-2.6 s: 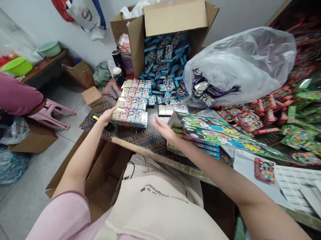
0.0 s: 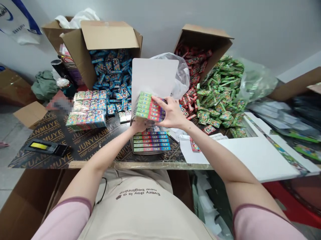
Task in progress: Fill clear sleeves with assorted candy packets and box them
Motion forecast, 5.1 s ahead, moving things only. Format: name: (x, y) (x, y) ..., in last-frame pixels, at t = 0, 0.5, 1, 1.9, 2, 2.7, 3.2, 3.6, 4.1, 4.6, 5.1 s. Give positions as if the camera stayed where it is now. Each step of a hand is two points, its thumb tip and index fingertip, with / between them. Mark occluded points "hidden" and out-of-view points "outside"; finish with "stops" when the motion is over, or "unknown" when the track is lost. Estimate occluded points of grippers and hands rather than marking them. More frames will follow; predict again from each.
green printed display box: (151, 133) (153, 134) (151, 133) (154, 136) (155, 137) (152, 133) (147, 132) (155, 140) (148, 136) (147, 133) (148, 131)
stack of sleeved candy packets: (149, 109) (149, 115) (144, 124) (149, 128) (149, 129) (148, 125) (145, 123) hidden hidden hidden hidden
left hand: (153, 126)/(152, 123) (149, 135)/(148, 132) (132, 121)/(127, 113) (139, 130)/(137, 118) (140, 130)/(137, 119) (139, 125)/(137, 118) (119, 118)/(126, 116) (138, 112)/(145, 115) (135, 151)/(136, 134) (134, 150)/(135, 137) (142, 150)/(150, 138)
right hand: (153, 122)/(153, 96) (152, 125)/(150, 103) (150, 132)/(141, 115) (147, 125)/(143, 119) (146, 126)/(142, 119) (153, 123)/(152, 114) (174, 127)/(165, 119) (196, 138)/(173, 146) (161, 152)/(166, 156) (163, 150)/(162, 153) (155, 150)/(152, 137)

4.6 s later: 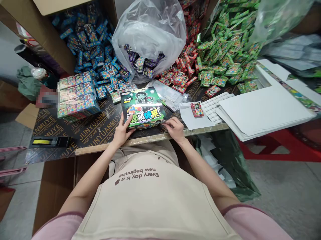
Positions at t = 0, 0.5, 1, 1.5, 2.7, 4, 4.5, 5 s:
green printed display box: (143, 109) (142, 107) (142, 108) (123, 128) (113, 126) (107, 125) (106, 123) (110, 126)
left hand: (133, 128)/(132, 116) (141, 127)/(147, 113) (125, 107)/(126, 104) (95, 146)/(90, 138) (107, 156)/(94, 139) (106, 154)/(105, 141) (106, 152)/(106, 141) (98, 144)/(84, 134)
right hand: (162, 122)/(163, 125) (155, 124)/(149, 111) (167, 105)/(159, 99) (116, 127)/(116, 108) (125, 134)/(134, 133) (127, 130)/(116, 128) (125, 127)/(118, 126) (123, 120)/(122, 116)

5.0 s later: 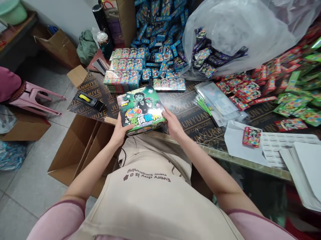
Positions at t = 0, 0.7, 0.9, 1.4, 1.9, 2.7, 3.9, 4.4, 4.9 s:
green printed display box: (141, 109) (151, 115) (151, 115) (151, 115) (151, 115) (144, 109) (143, 106) (144, 109) (131, 131)
left hand: (132, 120)/(121, 106) (120, 118)/(121, 113) (97, 108)/(87, 105) (96, 107)/(94, 107) (97, 107)/(94, 107) (140, 133)/(143, 121) (146, 139)/(143, 121) (142, 132)/(140, 124) (105, 143)/(109, 134)
right hand: (164, 109)/(161, 104) (111, 99)/(107, 93) (91, 99)/(91, 98) (86, 102)/(88, 103) (99, 108)/(99, 107) (131, 176)/(129, 175) (148, 135)/(151, 145) (177, 120)/(174, 118) (135, 143)/(143, 118)

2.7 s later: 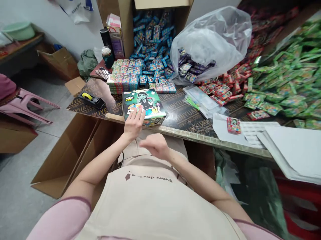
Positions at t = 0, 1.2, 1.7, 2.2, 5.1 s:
green printed display box: (143, 107) (142, 105) (143, 107) (133, 126) hidden
left hand: (143, 124)/(146, 111) (149, 128)/(146, 110) (145, 119)/(143, 114) (112, 129)/(113, 125) unknown
right hand: (142, 148)/(139, 150) (149, 127)/(152, 136) (175, 108)/(171, 109) (142, 124)/(147, 105) unknown

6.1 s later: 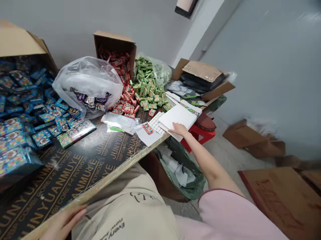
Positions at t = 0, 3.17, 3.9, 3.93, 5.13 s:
green printed display box: (178, 119) (101, 153) (105, 154) (105, 154) (108, 138)
right hand: (168, 131)/(173, 126) (92, 160)/(101, 158) (102, 132)/(98, 131) (103, 131)/(100, 132) (117, 143)/(113, 129)

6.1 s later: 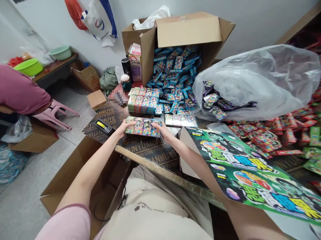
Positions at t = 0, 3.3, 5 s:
stack of sleeved candy packets: (143, 127) (183, 157) (183, 157)
stack of sleeved candy packets: (143, 104) (143, 105) (147, 133)
left hand: (135, 123)/(134, 118) (136, 98)/(134, 105) (144, 146)/(138, 121)
right hand: (152, 125)/(154, 120) (151, 101)/(151, 103) (149, 146)/(144, 125)

